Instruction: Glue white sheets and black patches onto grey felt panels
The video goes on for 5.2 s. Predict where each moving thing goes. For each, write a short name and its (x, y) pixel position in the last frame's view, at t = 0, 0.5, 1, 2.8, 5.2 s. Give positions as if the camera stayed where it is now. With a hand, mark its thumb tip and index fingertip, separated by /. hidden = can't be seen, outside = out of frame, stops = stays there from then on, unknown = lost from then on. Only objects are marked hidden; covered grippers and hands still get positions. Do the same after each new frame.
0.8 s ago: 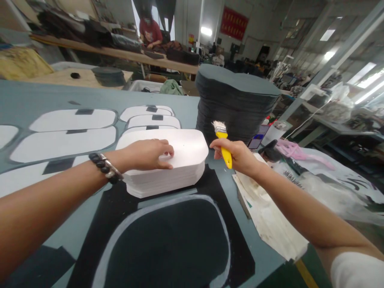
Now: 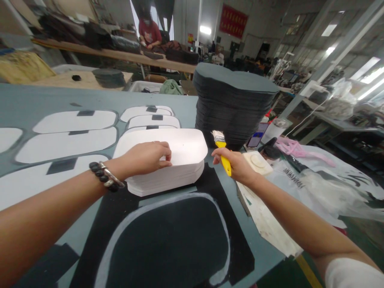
yellow-handled glue brush: (223, 152) (202, 140) (233, 128) (232, 198) (223, 204)
white rounded sheet: (163, 147) (161, 146) (161, 146) (144, 233) (169, 248)
right hand: (221, 164)/(212, 158) (186, 163)/(189, 153) (216, 143)/(217, 138) (217, 210)/(226, 200) (225, 220)/(219, 215)

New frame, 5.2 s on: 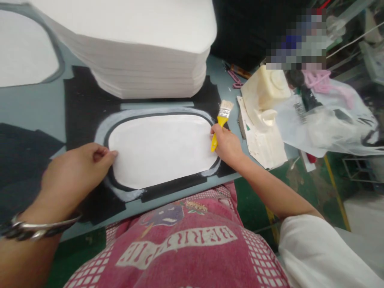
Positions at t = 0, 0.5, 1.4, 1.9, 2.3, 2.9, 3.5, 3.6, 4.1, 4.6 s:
yellow-handled glue brush: (220, 124) (224, 123) (192, 128) (195, 123) (163, 107) (210, 125) (192, 140) (190, 142) (183, 142) (196, 126)
small black patch: hidden hidden hidden hidden hidden hidden outside outside outside (170, 141)
left hand: (117, 154)/(106, 159) (116, 154)/(111, 159) (175, 147)/(169, 126) (177, 157)/(177, 139) (175, 162)/(182, 151) (3, 167)/(17, 165) outside outside outside (157, 143)/(156, 143)
right hand: (219, 138)/(214, 134) (216, 137)/(215, 134) (178, 142)/(179, 138) (183, 131)/(178, 118) (149, 101)/(157, 99) (197, 126)/(199, 109) (178, 144)/(177, 141) (177, 147)/(175, 143) (170, 152)/(168, 150) (180, 138)/(186, 135)

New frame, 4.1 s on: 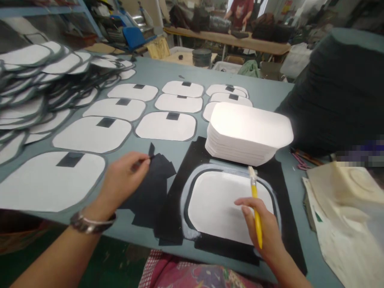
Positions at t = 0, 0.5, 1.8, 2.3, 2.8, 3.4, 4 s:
yellow-handled glue brush: (256, 204) (269, 195) (273, 191) (249, 191) (256, 188) (259, 186) (260, 185)
small black patch: (151, 152) (242, 198) (219, 177) (214, 181) (229, 185) (236, 181) (237, 175)
left hand: (147, 162)/(147, 160) (234, 196)/(229, 194) (211, 174)/(202, 173) (214, 181)/(211, 177) (228, 181)/(225, 175) (231, 182)/(230, 179) (228, 173)/(228, 170)
right hand: (243, 208)/(240, 205) (254, 200)/(259, 199) (262, 192)/(259, 191) (235, 195)/(238, 194) (238, 188)/(247, 186) (247, 190)/(247, 185) (246, 189)/(250, 184)

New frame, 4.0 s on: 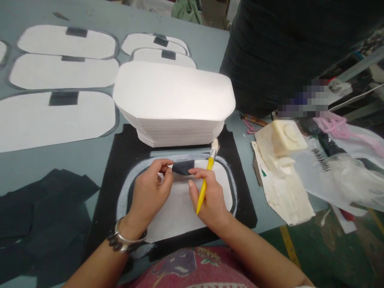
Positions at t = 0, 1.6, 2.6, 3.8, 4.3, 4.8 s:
yellow-handled glue brush: (208, 174) (203, 168) (319, 248) (107, 241) (133, 164) (162, 155)
left hand: (170, 170)/(172, 165) (145, 189)/(143, 184) outside/(295, 258) (193, 222)/(201, 209) (193, 213)/(199, 203) (190, 212)/(198, 199)
right hand: (193, 184)/(194, 178) (197, 178)/(192, 176) (319, 261)/(302, 236) (108, 245)/(105, 255) (128, 177)/(131, 182) (160, 152)/(164, 160)

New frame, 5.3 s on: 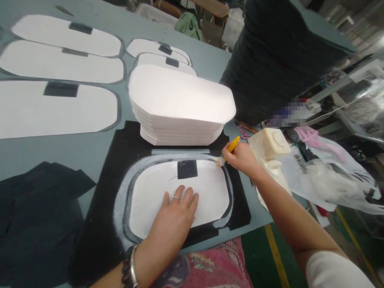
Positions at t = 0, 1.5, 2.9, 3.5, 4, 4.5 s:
yellow-handled glue brush: (228, 150) (246, 229) (113, 238) (175, 215) (180, 215) (222, 197)
right hand: (219, 150)/(221, 158) (242, 219)/(242, 232) (108, 257)/(122, 251) (181, 234)/(177, 230) (184, 235)/(178, 233) (217, 212)/(210, 206)

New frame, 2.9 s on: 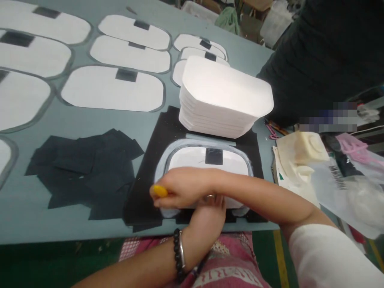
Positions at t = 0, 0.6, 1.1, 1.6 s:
yellow-handled glue brush: (160, 191) (200, 191) (204, 193) (243, 188)
right hand: (156, 203)/(165, 202) (204, 208)/(200, 205) (206, 210)/(201, 208) (236, 200)/(231, 193)

